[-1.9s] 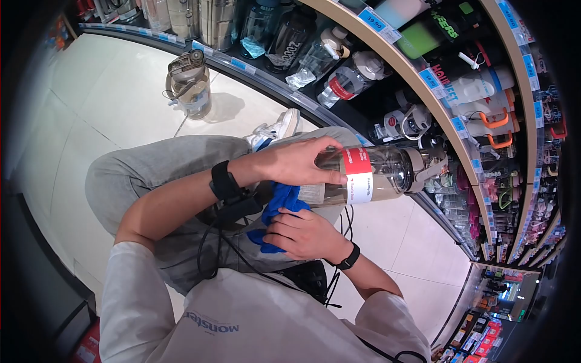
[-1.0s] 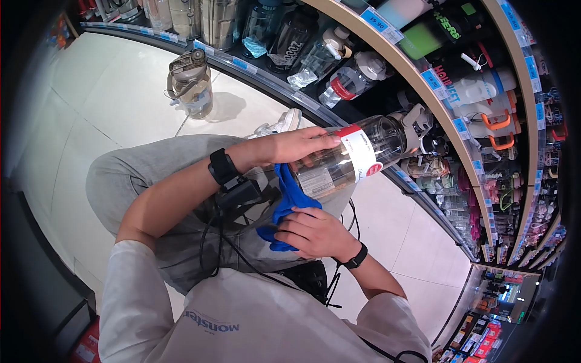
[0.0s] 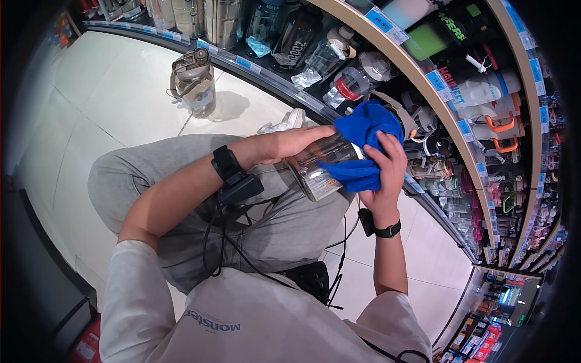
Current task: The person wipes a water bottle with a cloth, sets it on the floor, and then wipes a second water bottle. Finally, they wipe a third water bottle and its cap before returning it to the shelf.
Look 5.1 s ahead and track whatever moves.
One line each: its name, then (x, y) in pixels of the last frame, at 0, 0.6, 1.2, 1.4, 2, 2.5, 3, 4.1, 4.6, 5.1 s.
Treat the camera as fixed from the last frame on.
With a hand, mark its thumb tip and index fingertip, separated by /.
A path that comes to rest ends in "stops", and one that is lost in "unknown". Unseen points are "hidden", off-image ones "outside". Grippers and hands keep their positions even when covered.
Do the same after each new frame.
smoky clear water bottle with red and white label: (340, 154) (336, 154) (358, 144) (343, 150) (348, 147) (334, 137) (363, 150) (337, 158) (334, 151) (339, 163)
blue cleaning cloth: (365, 141) (364, 145) (335, 162) (372, 138) (376, 148) (339, 169) (325, 179) (377, 129) (327, 165) (278, 202)
left hand: (331, 127)/(333, 142) (332, 129)/(336, 141) (328, 138)/(331, 141) (335, 138)/(327, 147) (340, 150)/(339, 137) (328, 130)/(336, 143) (318, 141)/(331, 153) (324, 130)/(339, 148) (309, 121)/(331, 146) (325, 131)/(341, 157)
right hand: (350, 173)/(368, 146) (347, 184)/(353, 167) (322, 206)/(329, 181) (357, 171)/(368, 153) (376, 168)/(377, 154) (322, 211)/(334, 198) (326, 218)/(323, 203) (382, 153)/(387, 135) (311, 202)/(324, 187) (296, 242)/(287, 230)

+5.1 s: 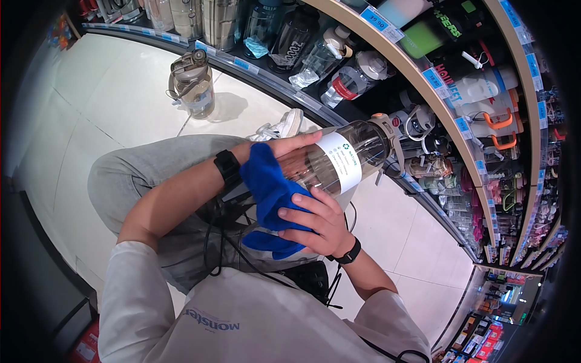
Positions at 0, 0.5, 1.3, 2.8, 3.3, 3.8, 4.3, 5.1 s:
smoky clear water bottle with red and white label: (336, 161) (325, 164) (327, 165) (317, 176) (325, 158) (310, 117) (339, 139) (278, 90)
blue cleaning cloth: (275, 200) (324, 159) (361, 135) (335, 154) (369, 123) (321, 182) (388, 159) (318, 51)
left hand: (321, 129)/(338, 155) (304, 133)/(317, 148) (341, 157)/(332, 135) (311, 128)/(326, 149) (321, 121)/(333, 148) (293, 82)/(320, 98) (327, 139)/(334, 101) (268, 127)/(258, 61)
right hand: (293, 239)/(284, 228) (330, 181)/(346, 166) (373, 160)/(379, 145) (346, 172)/(359, 156) (369, 153)/(379, 132) (299, 194)/(314, 179) (369, 163)/(392, 150) (314, 65)/(322, 33)

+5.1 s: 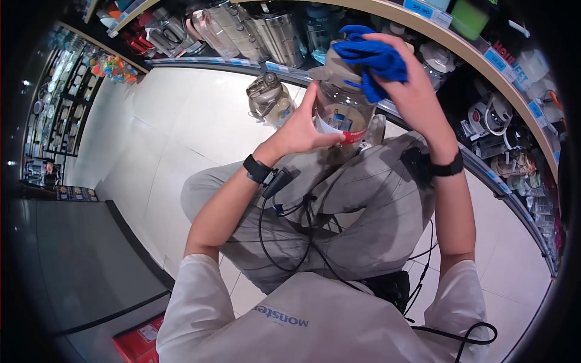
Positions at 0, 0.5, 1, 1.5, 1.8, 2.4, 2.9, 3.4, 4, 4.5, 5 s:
smoky clear water bottle with red and white label: (345, 104) (321, 98) (320, 98) (322, 103) (318, 104) (321, 100) stops
blue cleaning cloth: (370, 59) (322, 61) (322, 78) (323, 81) (350, 73) (446, 111) (427, 106) hidden hidden hidden hidden
left hand: (345, 141)/(323, 76) (331, 116)/(308, 78) (327, 119)/(305, 85) (322, 123)/(306, 96) (320, 132)/(305, 110) (316, 167)/(299, 158) (319, 172)/(298, 160) stops
right hand: (371, 74)/(367, 39) (330, 69)/(318, 50) (328, 88)/(319, 68) (328, 92)/(322, 75) (356, 79)/(352, 67) (451, 116)/(458, 101) (433, 112)/(436, 108) (448, 91)/(449, 86) (448, 88)/(451, 83) (441, 100)/(441, 99) (444, 84)/(446, 80)

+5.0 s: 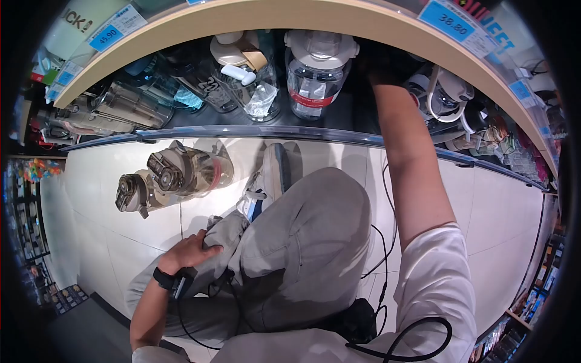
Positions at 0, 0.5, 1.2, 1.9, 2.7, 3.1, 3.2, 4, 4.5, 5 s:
smoky clear water bottle with grey lid and strap: (145, 192) (145, 192) (145, 192) (145, 192) (145, 192) (145, 192) (145, 192) (153, 195) (155, 199) (162, 202)
blue cleaning cloth: hidden hidden (353, 100) (351, 100) (342, 105) (363, 117) (377, 131) (410, 211) stops
left hand: (222, 249)/(203, 237) (228, 249)/(211, 232) (227, 251)/(204, 229) (227, 250)/(204, 231) (228, 251)/(205, 233) (222, 252)/(205, 232) (217, 256)/(206, 234) (138, 194)/(112, 163) (140, 206)/(121, 192) (145, 203)/(122, 185)
right hand: (357, 57)/(360, 51) (363, 61)/(365, 48) (353, 119)/(364, 114) (364, 111)/(363, 100) (348, 125)/(354, 126) (380, 147)/(377, 141) (395, 169)/(392, 162) (412, 303)/(424, 304) (399, 311)/(418, 307) (399, 313)/(418, 309)

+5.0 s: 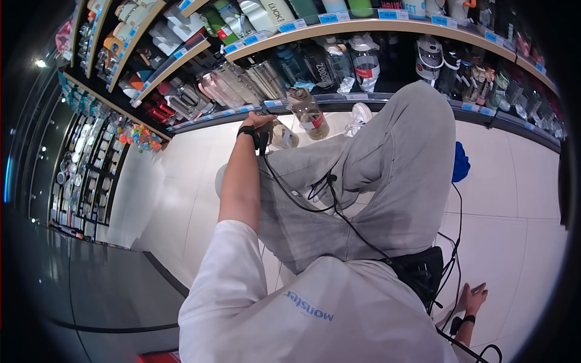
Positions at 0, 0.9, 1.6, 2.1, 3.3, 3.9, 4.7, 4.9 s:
smoky clear water bottle with grey lid and strap: (279, 133) (262, 80) (271, 49) (249, 58) (352, 53) (389, 52) (385, 52) (383, 48)
left hand: (273, 119)/(255, 115) (254, 73)/(238, 61) (260, 48)/(248, 33) (241, 60)/(228, 50) (352, 71)/(349, 45) (396, 68)/(388, 46) (374, 64)/(369, 52) (351, 68)/(351, 60)
right hand: (467, 287)/(486, 283) (468, 287)/(487, 283) (487, 88)/(487, 87) (302, 104)/(311, 78) (395, 70)/(388, 51) (402, 71)/(392, 41) (396, 62)/(403, 49) (396, 58)/(402, 42)

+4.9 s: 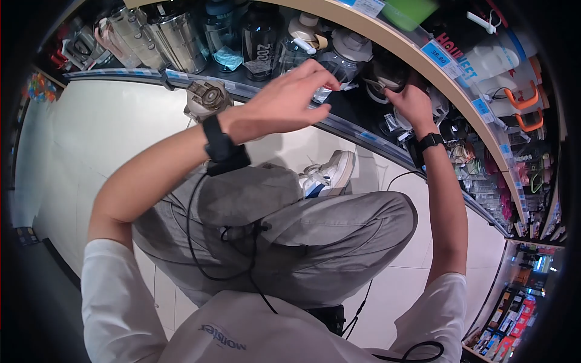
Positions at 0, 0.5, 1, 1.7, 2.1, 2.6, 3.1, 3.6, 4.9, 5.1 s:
smoky clear water bottle with red and white label: (209, 102) (209, 102) (215, 113) (229, 115) (259, 113) (354, 103) (394, 112) (393, 106) (394, 107) (408, 116)
left hand: (325, 106)/(333, 86) (225, 77)/(219, 55) (221, 113)/(217, 78) (227, 114)/(223, 77) (255, 116)/(255, 72) (351, 110)/(360, 61) (388, 123)/(409, 91) (396, 115)/(408, 84) (406, 101)/(403, 70) (405, 112)/(415, 87)
right hand: (387, 92)/(406, 75) (391, 73)/(401, 64) (393, 63)/(404, 57) (407, 64)/(413, 60) (411, 61)/(414, 64) (412, 64)/(419, 57) (413, 87)/(420, 97) (413, 104)/(416, 96) (392, 205)/(392, 206) (393, 202)/(396, 199)

